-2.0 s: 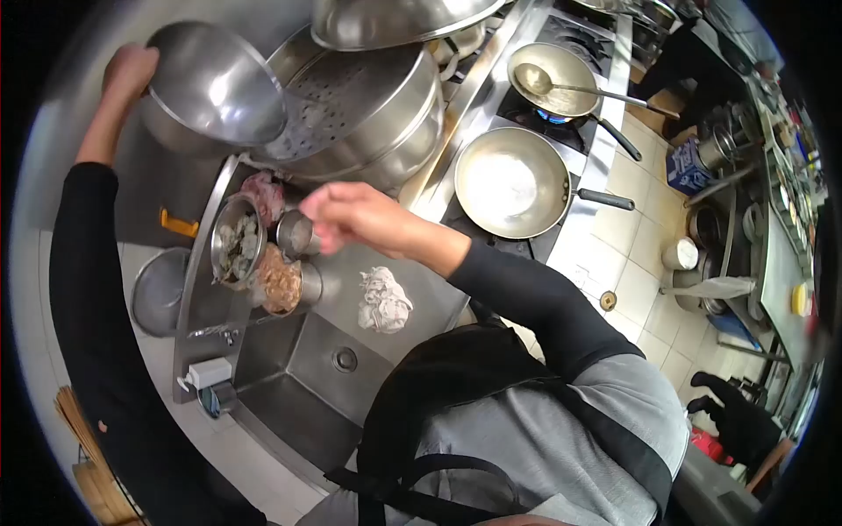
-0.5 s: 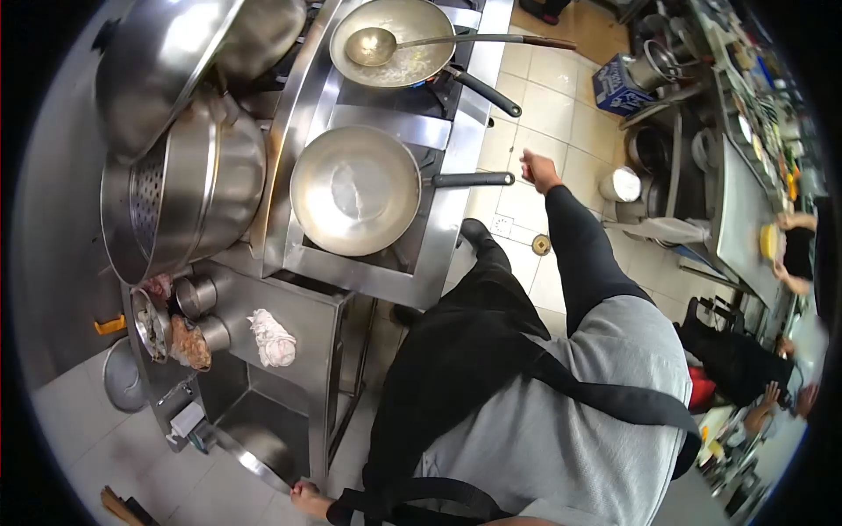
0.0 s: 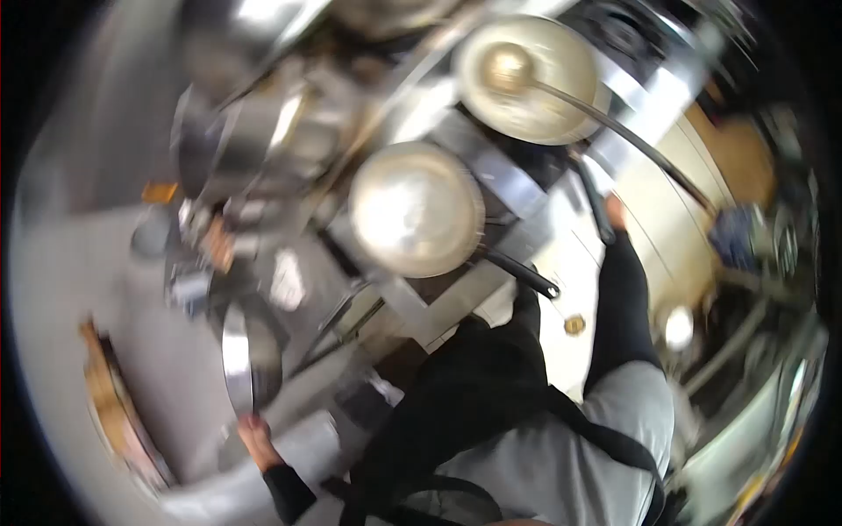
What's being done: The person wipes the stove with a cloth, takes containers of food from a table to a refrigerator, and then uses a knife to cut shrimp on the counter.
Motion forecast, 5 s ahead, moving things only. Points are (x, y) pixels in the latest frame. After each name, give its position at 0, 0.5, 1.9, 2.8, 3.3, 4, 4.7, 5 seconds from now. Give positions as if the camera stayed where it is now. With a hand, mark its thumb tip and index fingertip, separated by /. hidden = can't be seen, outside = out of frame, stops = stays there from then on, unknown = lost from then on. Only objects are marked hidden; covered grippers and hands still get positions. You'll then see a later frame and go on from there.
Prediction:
large steel mixing bowl: (250, 358) (270, 355) (279, 344) (279, 341) (280, 340) (279, 339) (273, 343) (224, 376)
domed steel steamer lid: (243, 37) hidden (244, 17) (204, 105) (199, 116) stops
oily wok with black handle: (529, 80) (529, 80) (529, 80) (529, 80) (529, 80) (529, 80) (528, 81) (449, 96)
long metal ladle: (585, 109) (585, 109) (585, 109) (585, 109) (585, 109) (585, 109) (581, 102) (520, 88)
left hand: (250, 416)/(256, 420) (268, 412)/(268, 417) (292, 390)/(291, 391) (290, 387)/(287, 385) (283, 392)/(290, 389) (284, 391)/(295, 390) (288, 390)/(291, 385) (251, 412)/(254, 415)
right hand: (599, 195)/(603, 196) (604, 197)/(604, 201) (157, 2)/outside (137, 89)/(141, 66) (192, 18)/outside (266, 16)/(318, 24) (595, 205)/(612, 202) (608, 244)/(631, 237)

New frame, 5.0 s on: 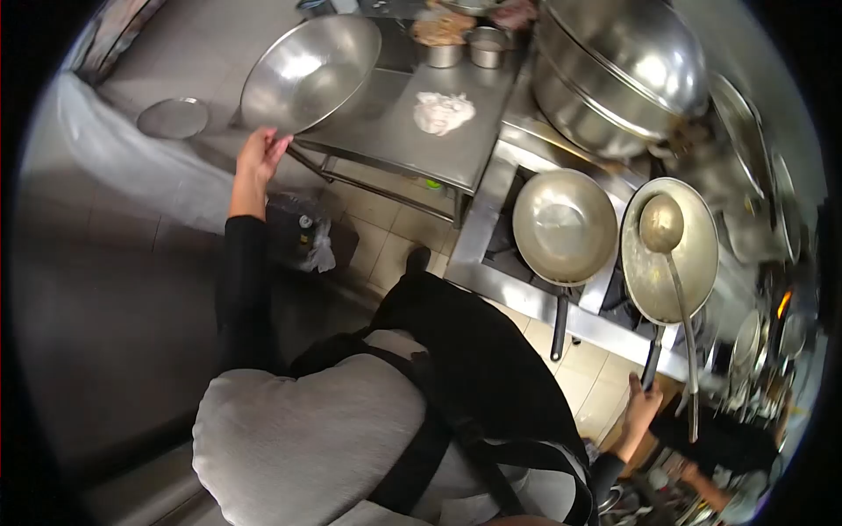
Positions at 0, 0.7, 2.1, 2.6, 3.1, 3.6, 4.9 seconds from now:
large steel mixing bowl: (311, 75) (254, 57) (286, 83) (422, 93) (583, 276) (382, 176) hidden
oily wok with black handle: (670, 250) (361, 64) (361, 93) stops
long metal ladle: (676, 287) (385, 77) hidden hidden hidden hidden (366, 98)
left hand: (272, 127)/(270, 132) (220, 105)/(220, 106) (246, 123)/(244, 126) (345, 96)/(340, 98) (522, 266)/(528, 270) (309, 157)/(322, 152) (400, 254)/(399, 247)
right hand: (634, 374)/(640, 384) (356, 117)/(374, 128) (356, 30)/(357, 29) (463, 337)/(466, 342) (459, 426)/(456, 425) (486, 423)/(485, 421) (571, 346)/(568, 354)

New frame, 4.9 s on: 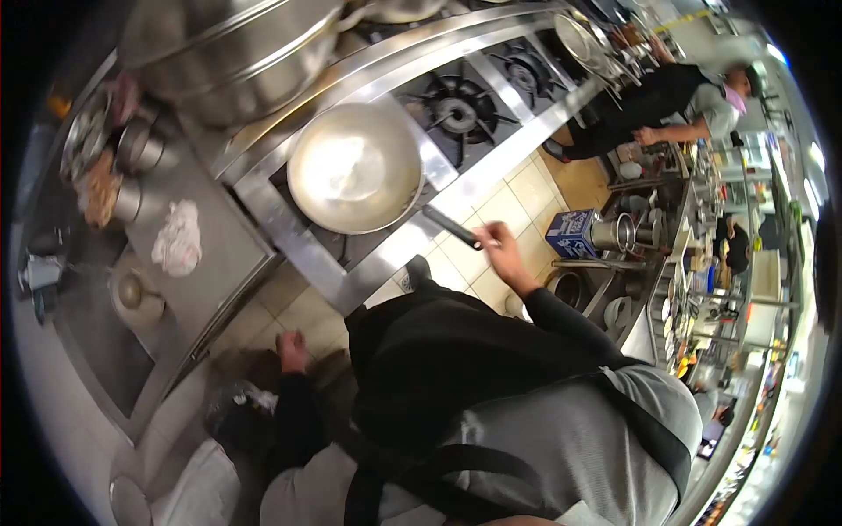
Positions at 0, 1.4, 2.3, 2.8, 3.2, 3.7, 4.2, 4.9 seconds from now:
clean wok with black handle: (355, 168) (540, 58) stops
crumpled white cloth: (178, 238) (178, 238) (178, 238) (155, 247) (193, 283) hidden hidden hidden
left hand: (303, 337)/(295, 334) (392, 375)/(361, 378) (223, 274)/(208, 257) (153, 271)/(146, 258) (204, 296)/(191, 272) (376, 245)/(372, 209) (569, 349)/(595, 335) (623, 437)/(631, 436)
right hand: (477, 233)/(482, 235) (550, 108)/(564, 98) (414, 218)/(414, 213) (434, 253)/(433, 249) (443, 274)/(446, 265) (485, 339)/(482, 345) (475, 419)/(470, 423) (502, 455)/(495, 459)

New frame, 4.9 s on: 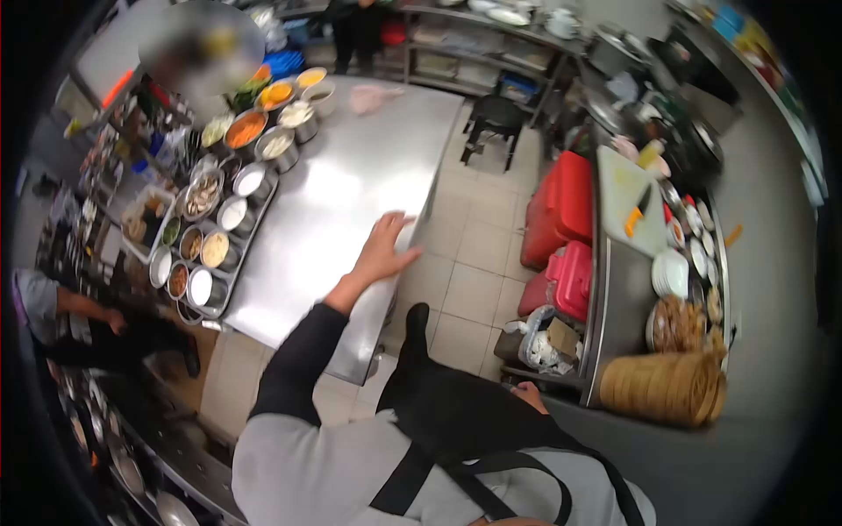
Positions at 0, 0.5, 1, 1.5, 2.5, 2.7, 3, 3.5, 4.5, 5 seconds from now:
crumpled pink cloth: (372, 97) (381, 94) (367, 151) (295, 211) (608, 151) (615, 163) (615, 138) (623, 216) hidden hidden
orange-handled chef's knife: (638, 212) (638, 212) (638, 212) (638, 212) (608, 143) (614, 144) (619, 202) (653, 291) (446, 90) (423, 90)
left hand: (418, 250)/(411, 218) (389, 86)/(386, 79) (377, 159)/(372, 145) (313, 214)/(309, 205) (609, 152)/(615, 156) (619, 163)/(621, 167) (616, 136)/(615, 140) (620, 217)/(625, 225) (539, 181)/(533, 187) (517, 148)/(511, 154)
right hand: (512, 390)/(521, 385) (523, 332)/(525, 333) (530, 296)/(530, 299) (515, 268)/(517, 275) (606, 169)/(614, 166) (613, 172)/(617, 169) (614, 223)/(625, 226) (620, 269)/(623, 284) (451, 72)/(451, 77) (427, 80)/(424, 86)

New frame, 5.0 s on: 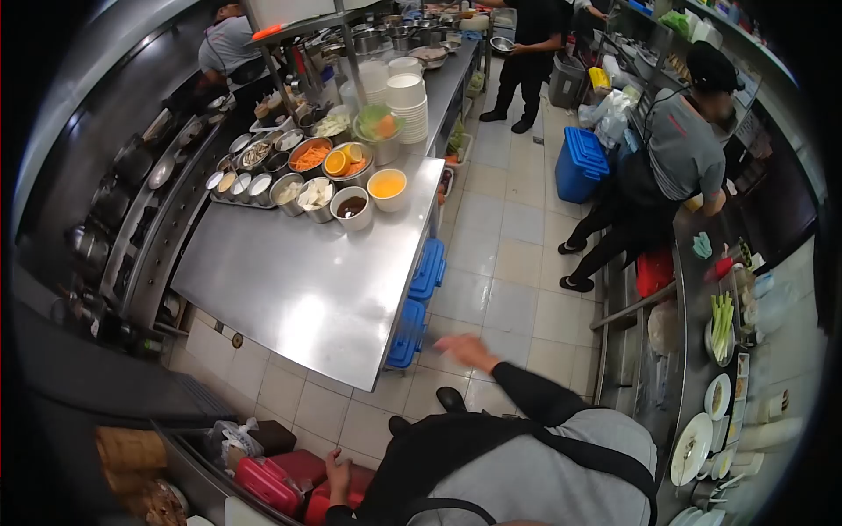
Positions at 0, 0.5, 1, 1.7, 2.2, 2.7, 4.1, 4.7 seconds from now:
orange-handled chef's knife: (424, 342) (467, 298) (462, 275) (446, 304) (460, 270) hidden (428, 330) (414, 327)
left hand: (348, 462)/(338, 451) (359, 487)/(353, 478) (352, 483)/(346, 476) (373, 477)/(353, 469) (360, 486)/(343, 477) unknown
right hand: (443, 347)/(438, 344) (479, 316)/(475, 305) (478, 302)/(478, 296) (466, 318)/(459, 311) (472, 313)/(470, 298) unknown

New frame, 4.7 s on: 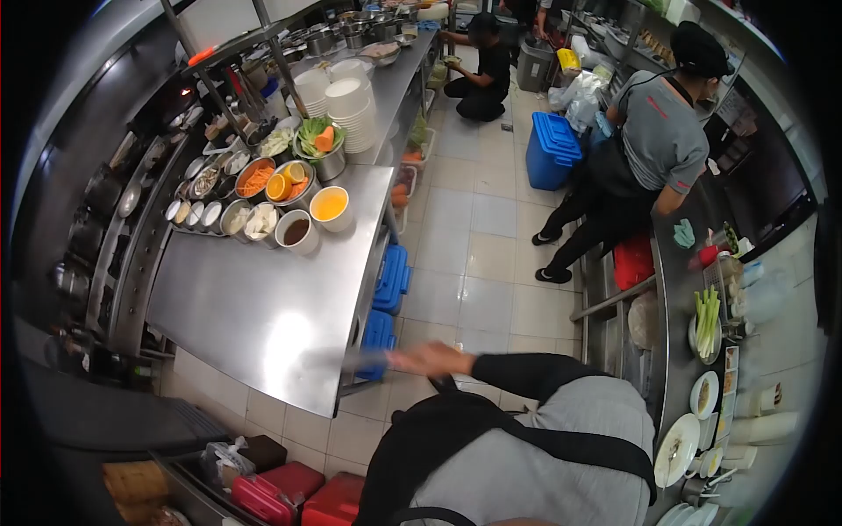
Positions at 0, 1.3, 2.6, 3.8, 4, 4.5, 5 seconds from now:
orange-handled chef's knife: (362, 358) (399, 313) (400, 394) (345, 400) (414, 303) (223, 504) outside
left hand: (367, 472)/(365, 468) (383, 504)/(378, 494) (387, 494)/(380, 489) (393, 489)/(388, 485) (370, 490)/(365, 485) outside/(290, 519) outside
right hand: (401, 363)/(395, 360) (411, 334)/(407, 324) (398, 343)/(385, 333) (367, 394)/(377, 395) (428, 324)/(431, 327) (229, 501)/(220, 503) outside

